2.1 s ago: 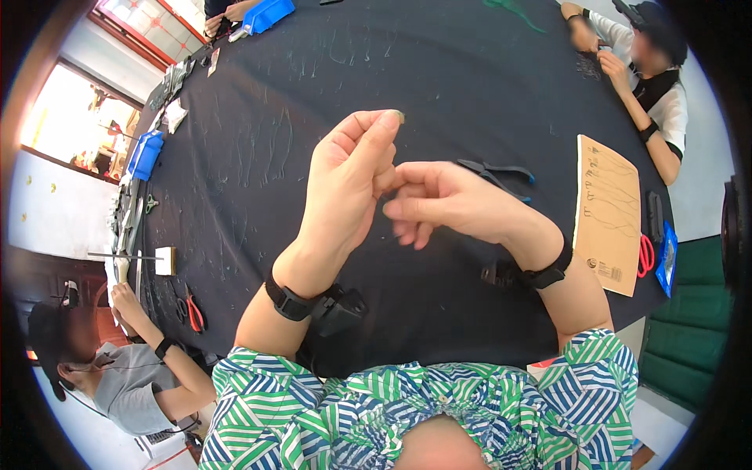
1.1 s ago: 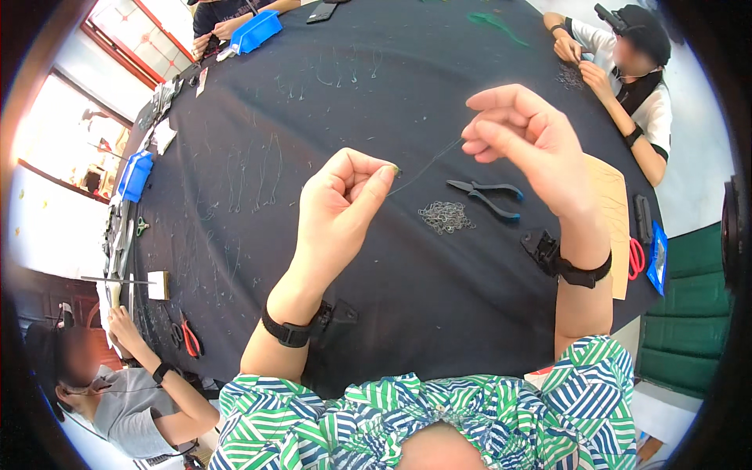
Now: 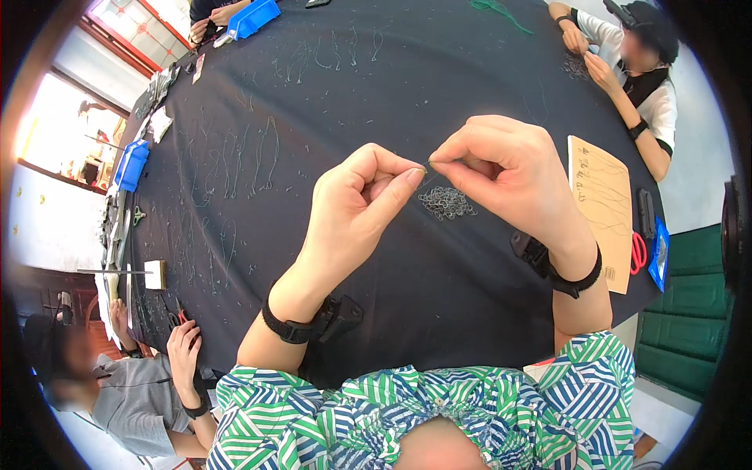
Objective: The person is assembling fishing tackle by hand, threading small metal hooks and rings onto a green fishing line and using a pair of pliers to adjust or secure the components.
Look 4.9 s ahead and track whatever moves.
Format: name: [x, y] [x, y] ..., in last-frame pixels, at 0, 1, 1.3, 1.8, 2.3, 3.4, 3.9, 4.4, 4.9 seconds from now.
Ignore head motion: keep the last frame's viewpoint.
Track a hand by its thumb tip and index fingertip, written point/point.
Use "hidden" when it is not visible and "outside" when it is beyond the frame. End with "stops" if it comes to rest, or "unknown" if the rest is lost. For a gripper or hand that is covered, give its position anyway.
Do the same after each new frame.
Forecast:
right hand: [451, 166]/[448, 158] [450, 176]/[454, 164] [452, 168]/[459, 163] [452, 169]/[454, 157] [448, 172]/[450, 161] [432, 185]/[432, 161] [436, 175]/[438, 154] [428, 184]/[426, 162] [434, 176]/[435, 168]

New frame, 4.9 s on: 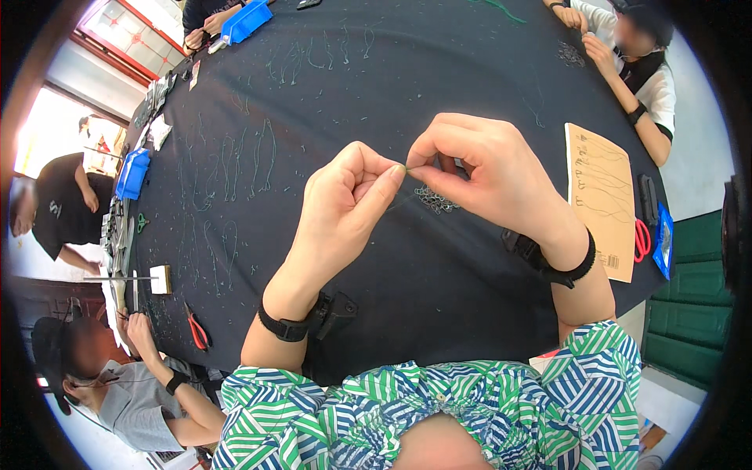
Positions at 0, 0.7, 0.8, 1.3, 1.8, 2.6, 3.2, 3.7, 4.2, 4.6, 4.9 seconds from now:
green fishing line with small hook: [407, 169] [403, 169] [401, 166] [394, 162] [382, 159] [401, 167] [384, 162] [396, 166] [393, 163] [385, 168] [402, 161]
left hand: [398, 171]/[391, 180] [393, 171]/[386, 178] [391, 168]/[385, 177] [384, 163]/[381, 169] [372, 155]/[367, 159] [392, 179]/[379, 181] [374, 158]/[367, 162] [387, 174]/[374, 178] [382, 168]/[376, 173] [372, 158]/[366, 163] [386, 176]/[379, 177]
right hand: [423, 170]/[424, 162] [421, 169]/[419, 163] [421, 165]/[419, 165] [403, 160]/[397, 167] [391, 174]/[397, 175] [410, 161]/[412, 155] [401, 183]/[407, 177] [411, 162]/[415, 153] [397, 165]/[402, 167] [398, 190]/[406, 181] [411, 159]/[418, 148]

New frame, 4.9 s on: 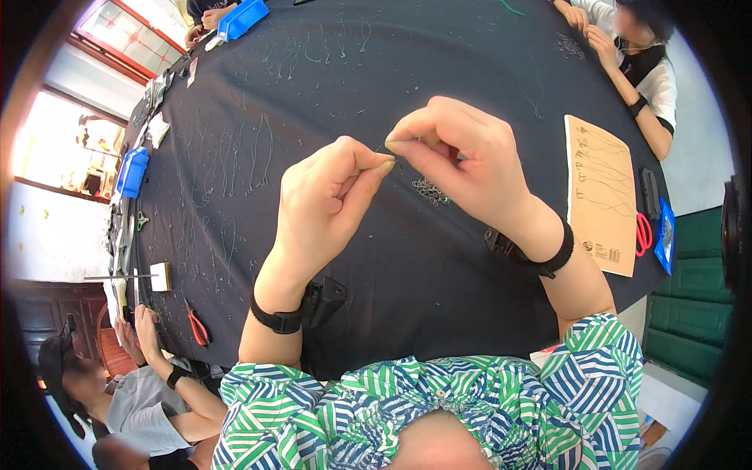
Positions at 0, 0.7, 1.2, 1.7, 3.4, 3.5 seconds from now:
green fishing line with small hook: [394, 154] [376, 162] [394, 152] [377, 151] [394, 156] [393, 155]
left hand: [378, 169]/[371, 170] [364, 152]/[357, 153] [383, 165]/[372, 164] [366, 150]/[358, 151] [381, 161]/[370, 161] [381, 161]/[369, 161]
right hand: [401, 152]/[409, 140] [389, 184]/[398, 177] [400, 144]/[404, 133] [391, 168]/[396, 166] [398, 145]/[400, 135] [398, 145]/[401, 137]

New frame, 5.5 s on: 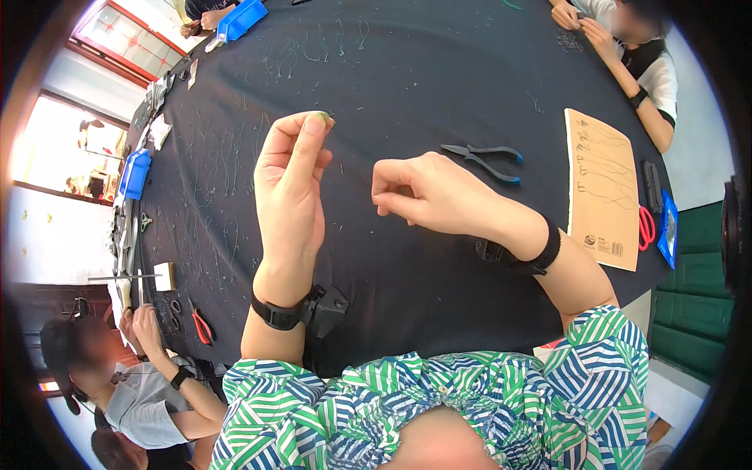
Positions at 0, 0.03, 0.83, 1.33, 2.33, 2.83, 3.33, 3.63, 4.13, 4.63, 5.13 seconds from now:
green fishing line with small hook: [333, 125] [333, 124] [359, 139] [362, 139] [367, 139] [402, 103] [429, 87] [392, 140] [408, 155] [401, 158] [412, 163]
black and blue pliers: [482, 159] [482, 159] [482, 159] [460, 133] [426, 158] [506, 96] [572, 79] [526, 116] [499, 142] [506, 153] [506, 153]
left hand: [305, 124]/[313, 117] [303, 125]/[311, 116] [342, 137]/[346, 138] [352, 144]/[352, 145] [358, 146]/[354, 153] [347, 139]/[342, 145] [331, 135]/[323, 141] [316, 131]/[316, 138] [364, 150]/[361, 145] [392, 166]/[390, 155] [395, 170]/[399, 157]
right hand: [382, 199]/[389, 200] [383, 198]/[391, 199] [491, 152]/[499, 136] [480, 152]/[491, 139] [449, 186]/[465, 166] [520, 114]/[541, 109] [571, 92]/[589, 96] [531, 139]/[551, 131] [503, 157]/[517, 149] [417, 181]/[405, 158] [425, 167]/[430, 170]

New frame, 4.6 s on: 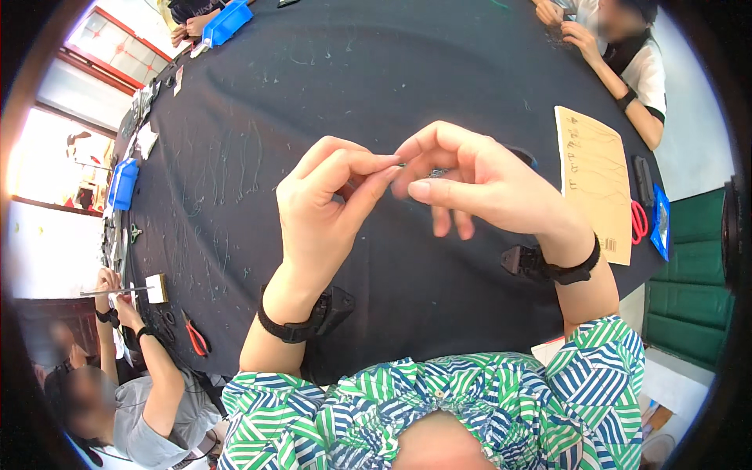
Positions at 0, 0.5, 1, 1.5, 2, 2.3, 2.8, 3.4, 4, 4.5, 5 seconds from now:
green fishing line with small hook: [399, 164] [411, 169] [416, 169] [418, 135] [441, 107] [451, 111] [450, 118] [460, 109] [459, 140] [381, 156] [378, 157]
left hand: [390, 172]/[387, 161] [393, 176]/[397, 164] [395, 175]/[397, 167] [382, 156]/[380, 159] [396, 152]/[402, 153] [424, 156]/[429, 158] [436, 163]/[441, 168] [443, 166]/[442, 170] [423, 165]/[423, 170] [369, 162]/[370, 158] [367, 165]/[367, 160]
right hand: [417, 188]/[403, 164] [424, 173]/[429, 175] [429, 175]/[434, 175] [453, 118]/[464, 121] [477, 59]/[489, 78] [503, 56]/[513, 83] [475, 61]/[484, 84] [491, 52]/[489, 75] [512, 50]/[522, 57] [403, 158]/[399, 143] [400, 160]/[404, 149]

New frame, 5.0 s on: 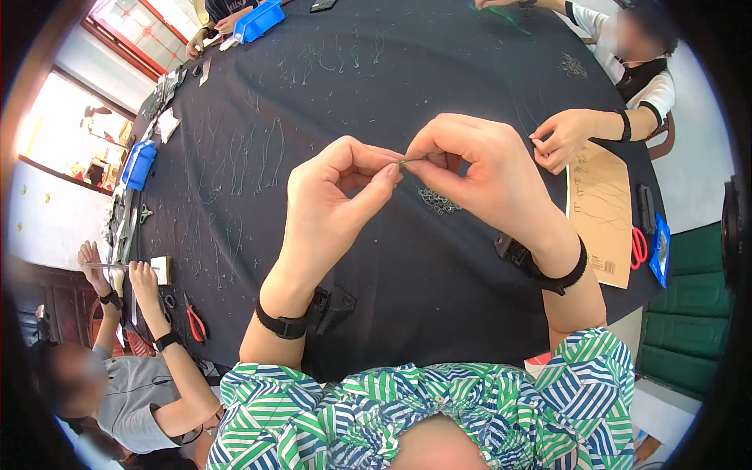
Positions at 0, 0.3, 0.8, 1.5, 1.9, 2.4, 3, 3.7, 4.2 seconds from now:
green fishing line with small hook: [402, 162] [403, 161] [402, 163] [397, 169] [401, 168] [420, 173] [370, 206] [334, 282] [255, 311]
left hand: [391, 169]/[391, 164] [392, 165]/[392, 161] [390, 166]/[390, 162] [385, 152]/[394, 149] [391, 165]/[388, 150] [412, 178]/[406, 152] [293, 245]/[281, 216] [243, 319]/[237, 307] [228, 319]/[223, 309]
right hand: [422, 166]/[426, 157] [421, 168]/[424, 158] [418, 164]/[421, 155] [421, 169]/[422, 164] [416, 169]/[419, 163] [436, 175]/[438, 166] [477, 162]/[481, 161] [472, 209]/[475, 202] [478, 212]/[478, 193]

